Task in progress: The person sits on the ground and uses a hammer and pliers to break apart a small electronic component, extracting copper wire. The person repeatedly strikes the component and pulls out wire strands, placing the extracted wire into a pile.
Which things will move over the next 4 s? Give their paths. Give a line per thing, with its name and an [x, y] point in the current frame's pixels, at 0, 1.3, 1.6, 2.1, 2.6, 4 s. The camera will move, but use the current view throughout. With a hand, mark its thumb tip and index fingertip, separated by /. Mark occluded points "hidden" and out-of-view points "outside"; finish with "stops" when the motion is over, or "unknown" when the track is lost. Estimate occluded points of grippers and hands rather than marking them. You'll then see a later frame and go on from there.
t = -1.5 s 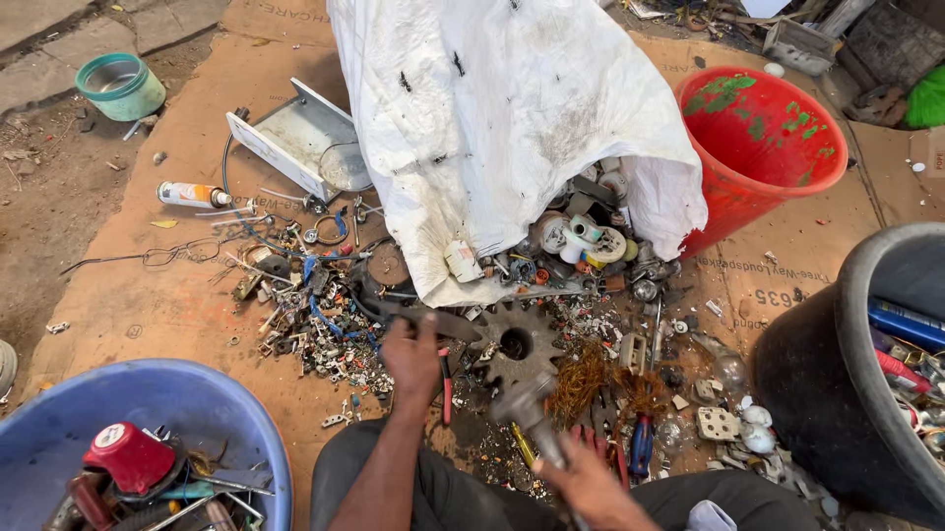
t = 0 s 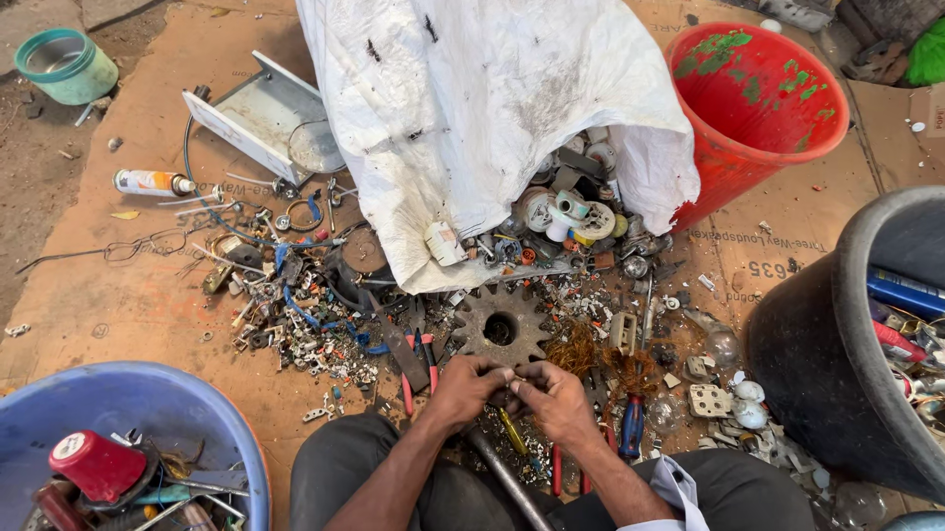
small electronic component: [511, 383] [501, 383] [509, 383] [511, 383] [517, 367] [529, 374]
left hand: [510, 371]/[514, 373] [498, 365]/[502, 382] [500, 372]/[504, 390] [501, 381]/[507, 393] [517, 370]/[517, 337] [522, 371]/[527, 361]
right hand: [518, 383]/[514, 377] [507, 398]/[509, 371] [516, 392]/[510, 380] [534, 376]/[528, 369] [548, 371]/[530, 353] [538, 367]/[530, 369]

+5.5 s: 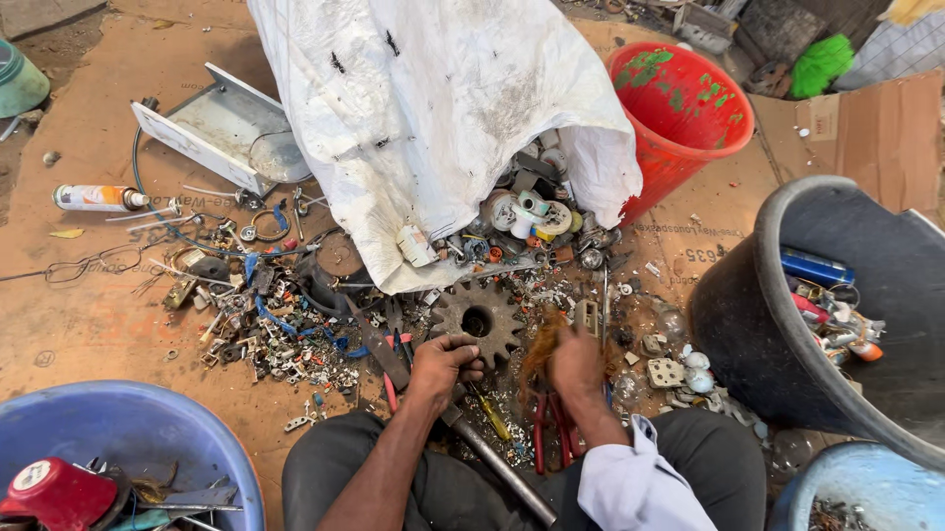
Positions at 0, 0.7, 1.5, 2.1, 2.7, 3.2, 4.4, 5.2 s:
tangled copper wire bundle: [546, 348] [531, 366] [576, 339] [557, 353] [502, 358] [539, 358] [517, 330] [538, 365]
left hand: [473, 346]/[475, 342] [505, 356]/[511, 356] [576, 372]/[570, 322] [509, 348]/[521, 342] [496, 343]/[501, 349] [538, 359]/[542, 346] [553, 367]/[528, 314] [535, 351]/[534, 349]
right hand: [564, 334]/[575, 326] [514, 414]/[504, 384] [572, 340]/[560, 324] [573, 338]/[561, 320] [546, 374]/[518, 359] [571, 317]/[533, 315] [509, 372]/[506, 359] [547, 332]/[534, 324]

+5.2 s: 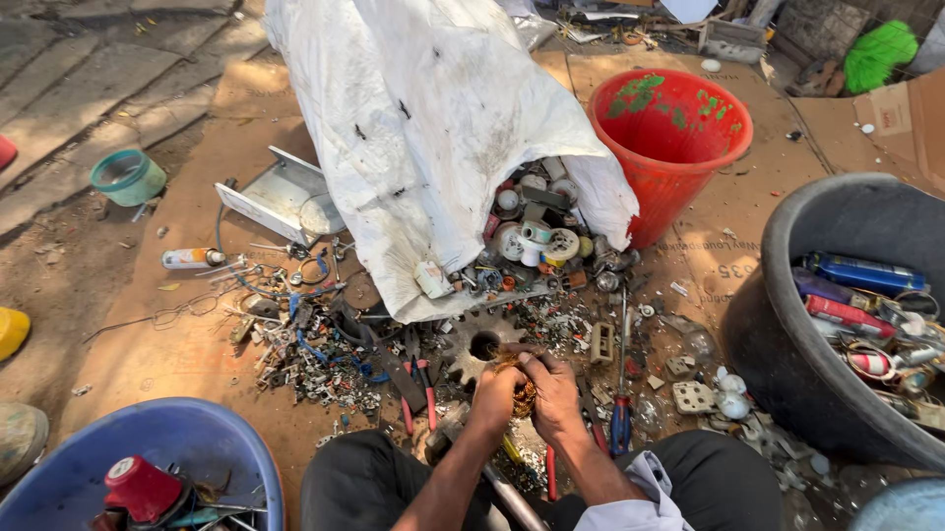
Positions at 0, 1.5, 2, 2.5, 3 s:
left hand: [519, 371]/[523, 369] [460, 356]/[452, 342] [481, 346]/[498, 357] [491, 360]/[484, 351] [519, 369]/[529, 387]
right hand: [528, 352]/[518, 344] [533, 339]/[518, 345] [570, 344]/[514, 336] [522, 353]/[516, 379] [566, 348]/[530, 352]

